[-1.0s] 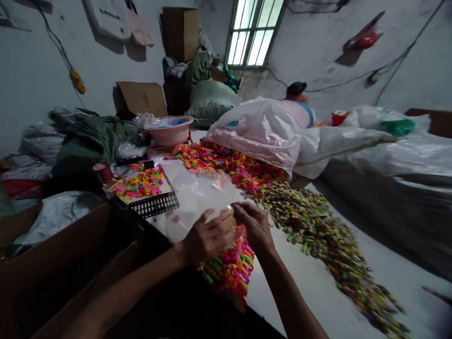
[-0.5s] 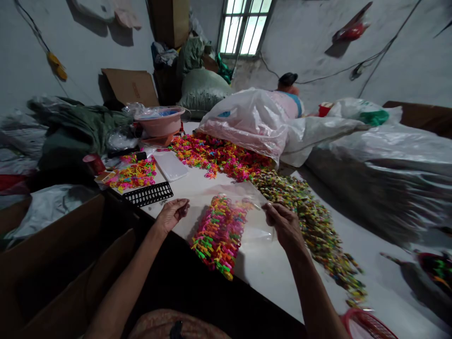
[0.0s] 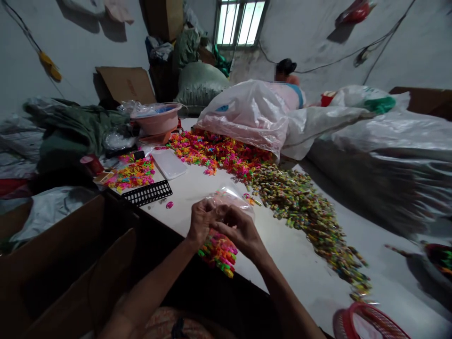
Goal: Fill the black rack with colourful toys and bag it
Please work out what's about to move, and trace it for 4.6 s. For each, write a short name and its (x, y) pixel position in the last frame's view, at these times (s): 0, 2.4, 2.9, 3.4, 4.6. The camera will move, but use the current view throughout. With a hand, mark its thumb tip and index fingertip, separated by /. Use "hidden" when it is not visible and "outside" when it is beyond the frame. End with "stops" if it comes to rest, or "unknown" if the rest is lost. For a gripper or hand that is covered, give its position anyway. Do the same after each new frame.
black rack filled with colourful toys: (220, 245) (214, 242) (227, 275) (225, 272) (212, 290)
clear plastic bag: (230, 203) (225, 202) (228, 213) (225, 227) (213, 283)
left hand: (225, 203)/(212, 213) (206, 218)/(206, 213) (210, 232)/(212, 232) (202, 248)/(201, 248) unknown
right hand: (216, 219)/(223, 222) (236, 236)/(235, 237) (245, 247)/(241, 244) (248, 265)/(252, 274) outside

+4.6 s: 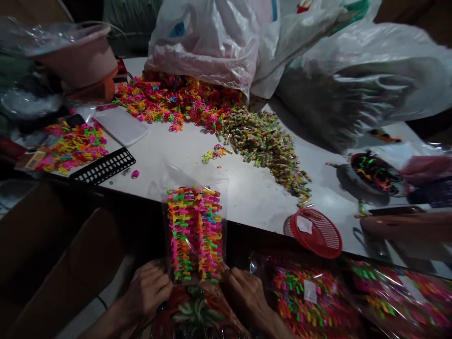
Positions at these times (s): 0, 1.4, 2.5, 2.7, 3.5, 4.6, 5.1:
black rack filled with colourful toys: (195, 234) (185, 150) (189, 160) stops
clear plastic bag: (196, 229) (188, 159) (193, 169) (193, 169) (192, 169) (191, 168) (195, 169)
small white paper label: (304, 224) (304, 224) (307, 225) (308, 225) (302, 225) (322, 221) (217, 217)
right hand: (230, 279)/(221, 283) (231, 168)/(230, 173) unknown

